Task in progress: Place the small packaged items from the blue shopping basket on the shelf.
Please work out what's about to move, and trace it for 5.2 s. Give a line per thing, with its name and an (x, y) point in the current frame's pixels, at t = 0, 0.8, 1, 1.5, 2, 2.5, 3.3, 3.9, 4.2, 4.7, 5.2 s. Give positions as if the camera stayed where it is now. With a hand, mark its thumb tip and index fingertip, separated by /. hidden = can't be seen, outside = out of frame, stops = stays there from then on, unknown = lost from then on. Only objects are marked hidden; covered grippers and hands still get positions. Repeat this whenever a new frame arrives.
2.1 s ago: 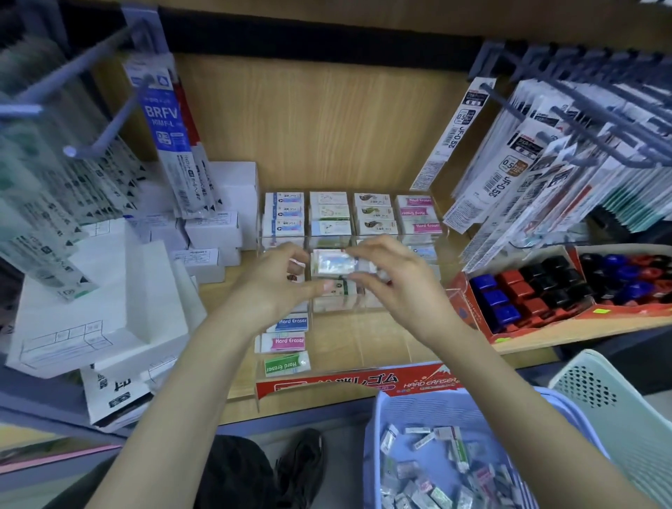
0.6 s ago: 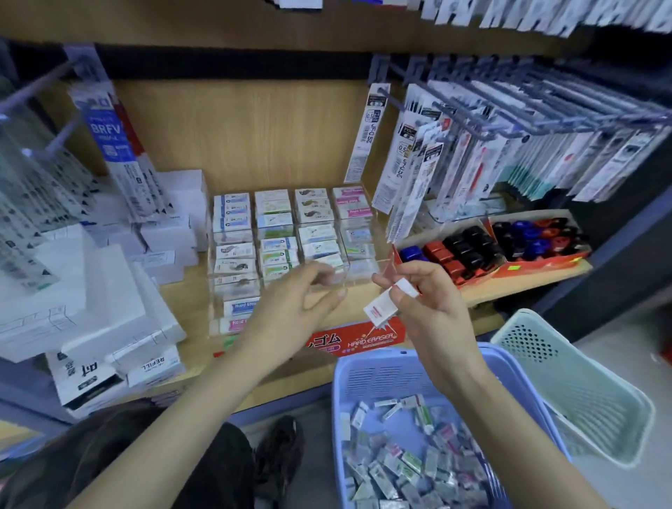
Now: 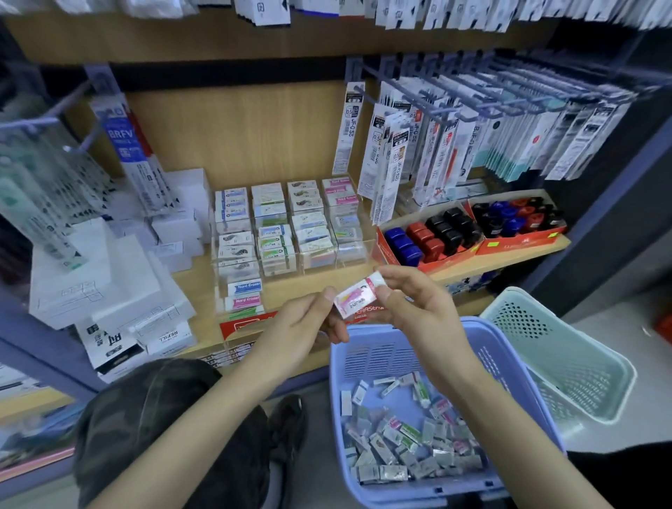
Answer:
white eraser with pink and red label: (359, 295) (297, 308) (271, 314) (272, 260) (268, 225) stops
clear eraser with pink label: hidden hidden hidden hidden hidden hidden hidden hidden hidden (372, 374) (341, 341)
clear eraser with green label: hidden hidden hidden hidden hidden hidden (360, 414) (368, 405) (384, 401) (396, 367) (403, 349)
clear eraser with blue label: hidden hidden hidden hidden hidden hidden hidden hidden hidden (400, 408) (418, 399)
left hand: (332, 289)/(347, 328) (285, 312)/(289, 305) (257, 317)/(262, 310) (226, 297)/(207, 266) (236, 292)/(219, 260) (347, 380)/(346, 362) (349, 379)/(336, 347) (351, 376)/(338, 347) (351, 377)/(337, 346) (369, 368)/(365, 348) (329, 351)/(329, 346)
right hand: (376, 287)/(371, 272) (305, 314)/(305, 303) (278, 319)/(277, 304) (282, 265)/(280, 253) (282, 227)/(283, 221) (414, 380)/(412, 376) (359, 431)/(362, 393) (358, 423)/(361, 399) (370, 413)/(379, 393) (380, 383)/(384, 350) (384, 353)/(387, 328)

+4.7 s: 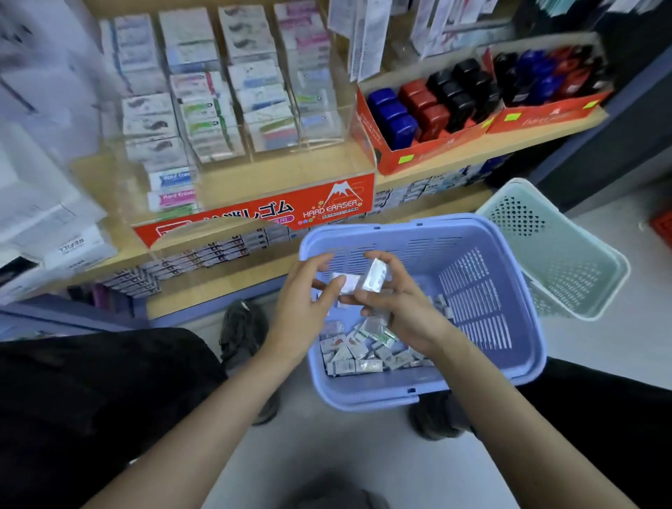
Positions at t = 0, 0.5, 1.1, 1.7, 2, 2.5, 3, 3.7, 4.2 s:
clear eraser with pink label: (345, 283) (298, 250) (192, 201) (289, 117) (319, 91) (311, 102) stops
clear eraser with green label: (374, 276) (381, 260) (249, 197) (344, 73) (359, 73) (344, 78) (266, 76) (256, 108) (304, 66)
clear eraser with blue label: (376, 320) (396, 329) hidden hidden hidden (336, 101) hidden hidden hidden
left hand: (341, 278)/(337, 255) (283, 263)/(281, 256) (165, 185)/(184, 180) (230, 87)/(242, 83) (248, 88)/(256, 83) (258, 91)/(266, 91) (256, 83)/(256, 65) (263, 72)/(246, 72) (224, 50)/(234, 62)
right hand: (354, 294)/(360, 256) (356, 264)/(362, 232) (219, 211)/(220, 184) (322, 76)/(322, 55) (345, 86)/(339, 67) (326, 73)/(324, 90) (287, 87)/(289, 64) (261, 121)/(270, 90) (312, 62)/(327, 41)

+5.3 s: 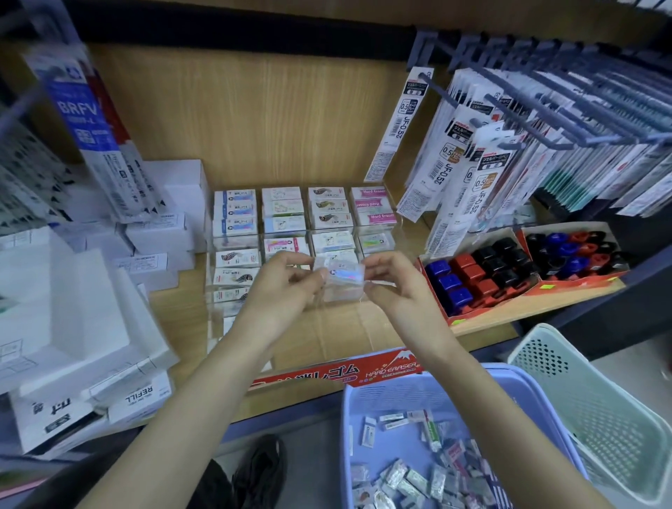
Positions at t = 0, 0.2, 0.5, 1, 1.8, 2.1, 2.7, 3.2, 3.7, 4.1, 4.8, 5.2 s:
clear eraser with blue label: (342, 276) (322, 293) (340, 302) (382, 248) (376, 242) stops
pink Hard Eraser pack: hidden hidden hidden hidden hidden hidden hidden hidden (459, 463) (447, 461) (307, 370) (241, 361)
white eraser with orange picture: hidden hidden hidden hidden hidden hidden hidden hidden (412, 451) (394, 463) (257, 381) (189, 366)
clear eraser with green label: hidden hidden hidden hidden hidden hidden hidden hidden (474, 476) (463, 476) (341, 408) hidden
left hand: (326, 267)/(319, 256) (324, 265)/(330, 261) (352, 275)/(327, 258) (337, 273)/(327, 260) (411, 417)/(406, 403) (419, 477)/(416, 457) (368, 508)/(356, 469) (390, 475)/(369, 446) (436, 454)/(416, 445) (435, 473)/(416, 463) (296, 369)/(290, 355) (230, 364)/(228, 347)
right hand: (365, 285)/(357, 267) (355, 289)/(345, 286) (339, 309)/(342, 285) (391, 253)/(399, 230) (474, 450)/(464, 441) (463, 505)/(461, 481) (423, 478)/(446, 458) (429, 487)/(426, 477) (463, 447)/(460, 440) (452, 446)/(458, 442) (327, 377)/(334, 359) (258, 371)/(255, 335)

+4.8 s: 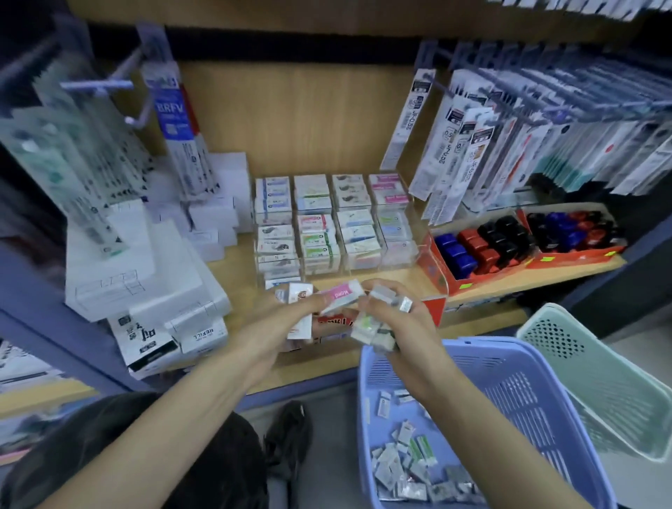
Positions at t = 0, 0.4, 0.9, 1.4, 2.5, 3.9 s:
pink Hard Eraser pack: (340, 296) (291, 295) (278, 282) (277, 286) (278, 279) (278, 279)
white eraser with orange picture: (300, 310) (249, 297) (230, 281) (226, 283) (233, 282) (322, 254)
clear eraser with green label: (366, 326) hidden hidden hidden (302, 283) (396, 239)
clear eraser with purple label: hidden (235, 280) (212, 270) (208, 271) (214, 271) (304, 245)
left hand: (331, 298)/(325, 293) (280, 298)/(278, 284) (264, 269)/(251, 264) (259, 265)/(246, 264) (268, 261)/(251, 260) (361, 230)/(330, 237)
right hand: (355, 303)/(360, 290) (300, 305)/(297, 280) (283, 288)/(294, 265) (304, 292)/(284, 284) (296, 254)/(293, 256) (408, 241)/(400, 224)

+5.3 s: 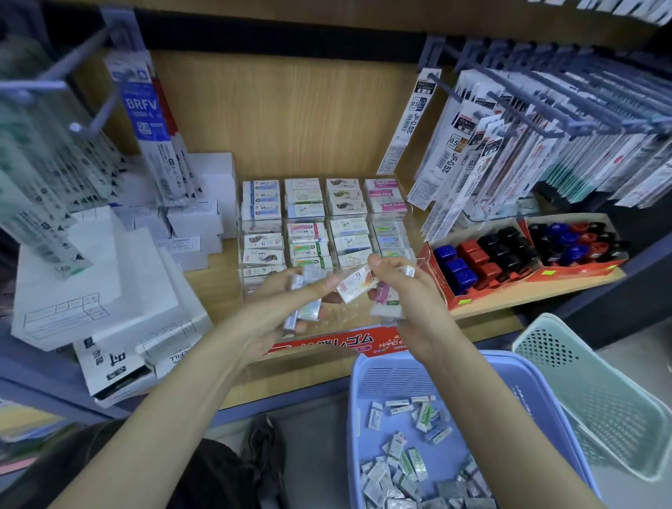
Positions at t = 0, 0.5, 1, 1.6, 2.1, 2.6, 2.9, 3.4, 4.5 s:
white eraser with orange picture: (356, 283) (322, 287) (268, 232) (260, 238) stops
clear eraser with green label: (311, 296) (276, 273) (210, 263) (240, 262) (312, 290) (394, 223) (388, 224) (394, 219) hidden
clear eraser with purple label: (293, 299) (261, 282) (194, 276) (214, 278) (232, 274) (312, 264) (315, 258) (355, 278) (390, 232)
pink Hard Eraser pack: (386, 295) (366, 296) (328, 274) (287, 251) (351, 297) (371, 290) (384, 286) (405, 278) (432, 283)
left hand: (345, 282)/(337, 276) (303, 284)/(298, 274) (235, 270)/(226, 257) (251, 269)/(244, 253) (256, 264)/(244, 259) (329, 263)/(324, 247) (339, 261)/(328, 233) (364, 291)/(364, 257) (373, 282)/(364, 280)
right hand: (366, 257)/(378, 272) (330, 300)/(331, 279) (277, 232)/(278, 218) (263, 260)/(243, 233) (328, 298)/(325, 277) (407, 226)/(407, 212) (403, 225)/(402, 209) (370, 284)/(364, 261) (429, 270)/(420, 259)

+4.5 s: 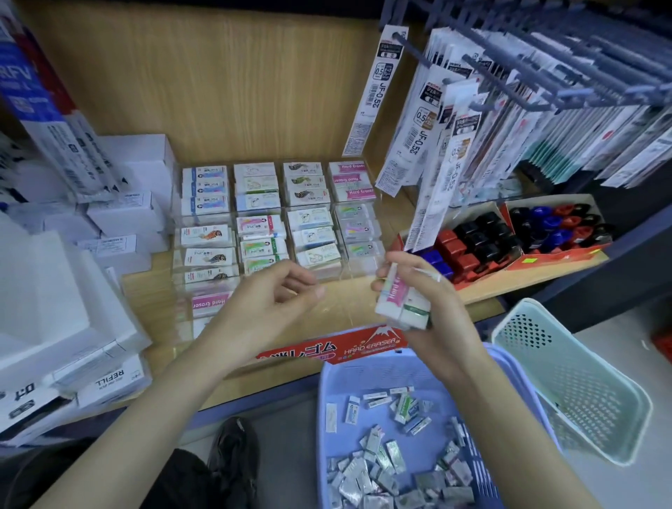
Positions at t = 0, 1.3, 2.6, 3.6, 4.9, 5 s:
pink Hard Eraser pack: (395, 291) (213, 300) (181, 327) hidden hidden hidden
green Hard Eraser pack: (418, 302) (264, 298) (274, 336) (223, 304) hidden hidden
clear eraser with green label: hidden hidden (285, 388) (299, 334) (294, 277) (285, 283)
left hand: (328, 288)/(320, 286) (164, 307)/(165, 291) (255, 349)/(260, 344) (226, 292)/(234, 265) (268, 313)/(256, 268) (282, 321)/(273, 279)
right hand: (394, 271)/(384, 259) (233, 298)/(232, 270) (295, 300)/(256, 325) (255, 328)/(256, 290) (294, 243)/(294, 246) (287, 247)/(283, 252)

